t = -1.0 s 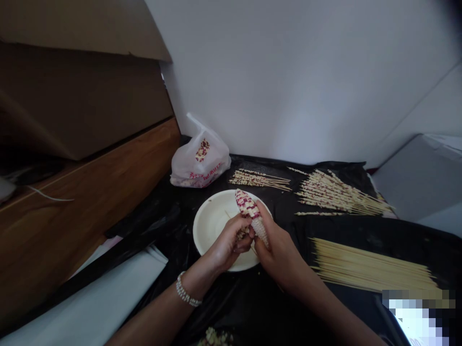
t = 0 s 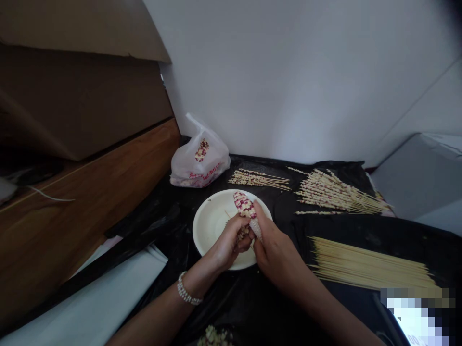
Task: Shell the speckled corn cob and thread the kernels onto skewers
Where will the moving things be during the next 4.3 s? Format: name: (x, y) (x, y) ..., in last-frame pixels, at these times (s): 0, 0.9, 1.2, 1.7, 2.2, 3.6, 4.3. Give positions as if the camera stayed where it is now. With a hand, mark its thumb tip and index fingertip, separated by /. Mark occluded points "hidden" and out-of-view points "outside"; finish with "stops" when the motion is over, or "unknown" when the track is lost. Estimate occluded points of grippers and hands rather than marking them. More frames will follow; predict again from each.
left hand: (251, 219)/(251, 234) (252, 232)/(249, 227) (251, 217)/(250, 233) (252, 228)/(249, 227) (249, 216)/(246, 232) (253, 211)/(248, 220) (253, 222)/(249, 221)

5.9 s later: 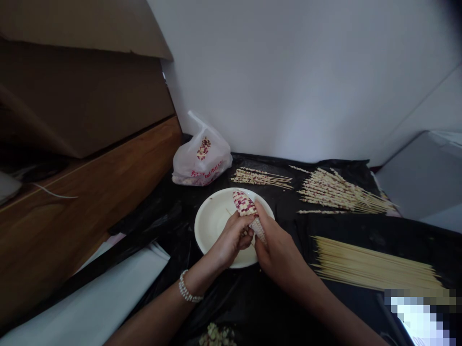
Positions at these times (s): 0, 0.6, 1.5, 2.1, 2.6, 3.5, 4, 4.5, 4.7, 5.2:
left hand: (255, 217)/(250, 223) (255, 210)/(251, 221) (256, 212)/(250, 225) (246, 211)/(247, 220) (242, 201)/(246, 216) (236, 195)/(240, 208) (239, 195)/(240, 210) (238, 197)/(241, 205) stops
right hand: (260, 239)/(254, 200) (259, 238)/(254, 202) (259, 239)/(254, 203) (257, 235)/(253, 203) (254, 208)/(245, 201) (241, 207)/(233, 194) (240, 201)/(236, 195) (238, 208)/(237, 194) (242, 204)/(238, 193) (242, 203)/(239, 192)

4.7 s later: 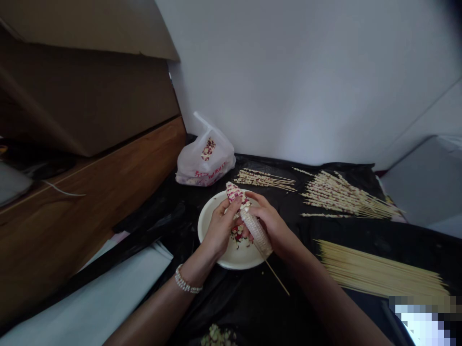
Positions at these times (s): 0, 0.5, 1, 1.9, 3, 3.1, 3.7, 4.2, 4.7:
right hand: (246, 205)/(242, 195) (247, 205)/(243, 193) (243, 209)/(246, 194) (249, 212)/(247, 196) (247, 205)/(246, 194) (247, 202)/(247, 194) (249, 216)/(247, 198) (245, 208)/(246, 196) (246, 210)/(248, 202)

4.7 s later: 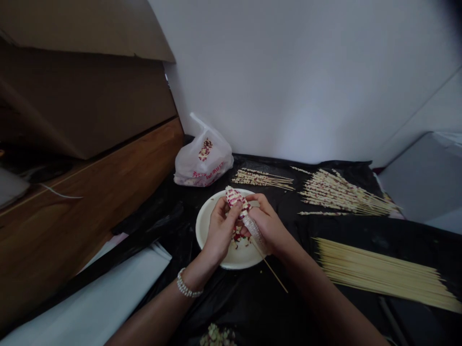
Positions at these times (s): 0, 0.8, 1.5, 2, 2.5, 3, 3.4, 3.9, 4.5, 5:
speckled corn cob: (245, 213) (234, 205) (236, 209) stops
left hand: (242, 202)/(240, 201) (229, 196)/(226, 198) (235, 201)/(229, 201) stops
right hand: (243, 209)/(245, 201) (241, 207)/(240, 203) (246, 212)/(244, 214) (249, 211)/(252, 218) (240, 206)/(236, 206) (241, 210)/(233, 209) (240, 209)/(235, 216) (238, 213)/(233, 211) (243, 209)/(232, 208) (240, 209)/(232, 204)

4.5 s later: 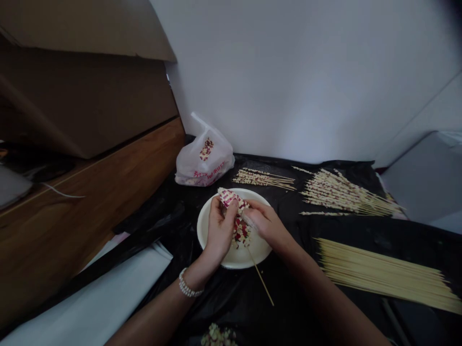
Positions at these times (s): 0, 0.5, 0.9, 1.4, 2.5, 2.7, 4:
right hand: (244, 209)/(233, 208) (241, 209)/(232, 204) (244, 214)/(234, 205) (245, 212)/(234, 202) (241, 213)/(235, 201) (240, 211)/(235, 202) (247, 218)/(236, 204)

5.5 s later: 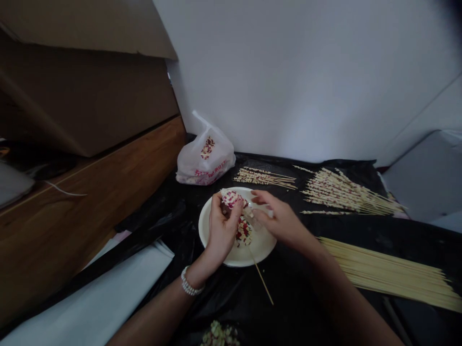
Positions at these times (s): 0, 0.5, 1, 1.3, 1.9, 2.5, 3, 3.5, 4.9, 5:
left hand: (241, 202)/(233, 200) (239, 198)/(232, 199) (231, 194)/(230, 197) (232, 195)/(228, 197) (231, 195)/(226, 196) (230, 192)/(232, 198) (234, 197)/(235, 191) stops
right hand: (258, 211)/(252, 197) (297, 230)/(292, 230) (296, 230)/(291, 227) (295, 225)/(292, 225) (250, 212)/(249, 215) (244, 218)/(243, 209) (249, 199)/(250, 227) (248, 206)/(250, 226) (245, 202)/(246, 225) (244, 204)/(245, 225)

